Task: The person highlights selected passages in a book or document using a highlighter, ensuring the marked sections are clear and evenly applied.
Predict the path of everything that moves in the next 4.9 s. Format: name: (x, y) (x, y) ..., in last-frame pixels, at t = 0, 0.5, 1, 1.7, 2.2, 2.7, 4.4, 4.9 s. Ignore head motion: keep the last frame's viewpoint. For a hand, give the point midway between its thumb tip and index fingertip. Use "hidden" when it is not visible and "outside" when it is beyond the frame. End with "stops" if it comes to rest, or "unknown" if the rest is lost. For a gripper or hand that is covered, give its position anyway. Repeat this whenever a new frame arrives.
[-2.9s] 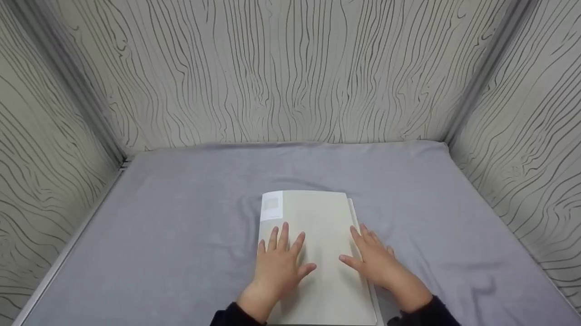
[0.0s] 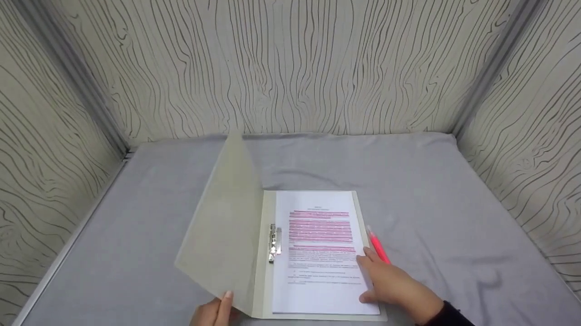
pink highlighter: (379, 250) (379, 250) (379, 250) (379, 250) (381, 256) (371, 237) (423, 231) (410, 231)
clear highlighter cap: (369, 230) (369, 230) (369, 230) (369, 230) (370, 231) (346, 227) hidden hidden
right hand: (365, 285) (365, 285) (364, 286) (368, 268) (385, 261) (379, 249) (421, 227) (408, 232)

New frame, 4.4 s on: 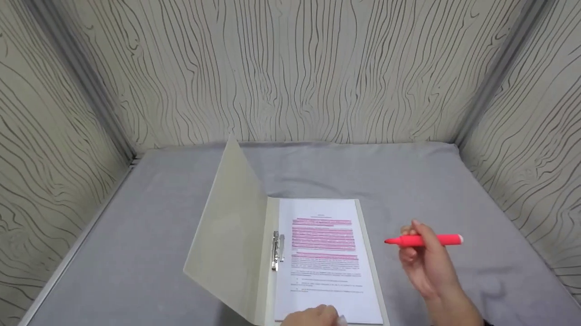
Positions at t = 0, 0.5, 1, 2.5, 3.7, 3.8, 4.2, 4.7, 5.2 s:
pink highlighter: (424, 240) (412, 239) (406, 253) (309, 237) stops
right hand: (423, 236) (410, 241) (396, 250) (305, 252) (302, 261) stops

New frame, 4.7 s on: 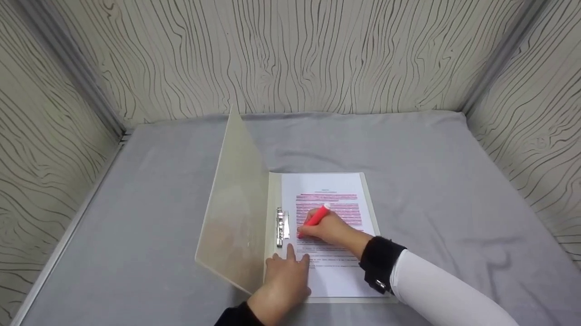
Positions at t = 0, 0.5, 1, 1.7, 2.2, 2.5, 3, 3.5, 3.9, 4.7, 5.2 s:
pink highlighter: (315, 219) (316, 219) (317, 219) (321, 218) (322, 219) (322, 219) (323, 219) (325, 219) stops
right hand: (309, 238) (310, 238) (311, 237) (315, 238) (317, 239) (317, 239) (318, 239) (320, 238) stops

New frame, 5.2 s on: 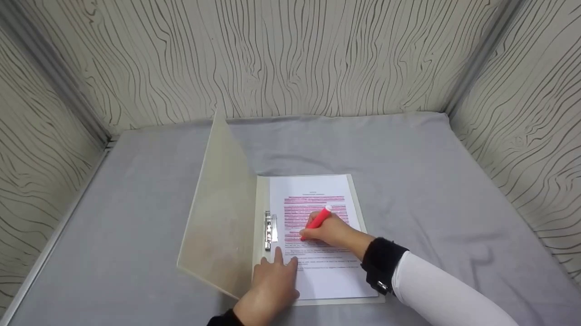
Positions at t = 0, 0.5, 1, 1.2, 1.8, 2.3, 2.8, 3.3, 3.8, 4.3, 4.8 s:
pink highlighter: (317, 221) (318, 221) (319, 221) (319, 222) (322, 221) (325, 221) (327, 221) (329, 222) (331, 222) stops
right hand: (312, 241) (313, 241) (314, 241) (315, 241) (316, 241) (320, 241) (322, 241) (325, 241) stops

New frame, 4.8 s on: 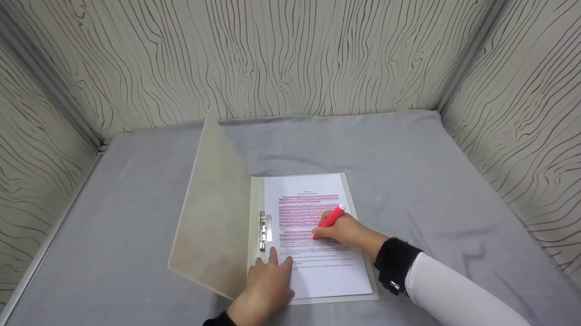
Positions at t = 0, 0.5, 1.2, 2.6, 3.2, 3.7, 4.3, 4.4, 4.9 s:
pink highlighter: (330, 221) (331, 220) (332, 221) (336, 220) (338, 221) (340, 220) (343, 221) stops
right hand: (324, 240) (326, 240) (327, 240) (331, 239) (333, 240) (335, 240) stops

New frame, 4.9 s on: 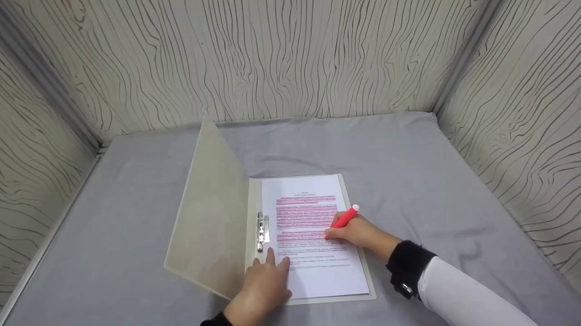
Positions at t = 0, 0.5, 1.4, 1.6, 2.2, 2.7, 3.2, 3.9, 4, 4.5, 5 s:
pink highlighter: (342, 221) (345, 221) (348, 221) (349, 221) (350, 221) (353, 221) (356, 221) (358, 221) (359, 221) (362, 221) (363, 215)
right hand: (335, 240) (339, 240) (341, 240) (341, 240) (343, 240) (345, 240) (348, 240) (351, 240) (351, 240) (354, 241) (351, 233)

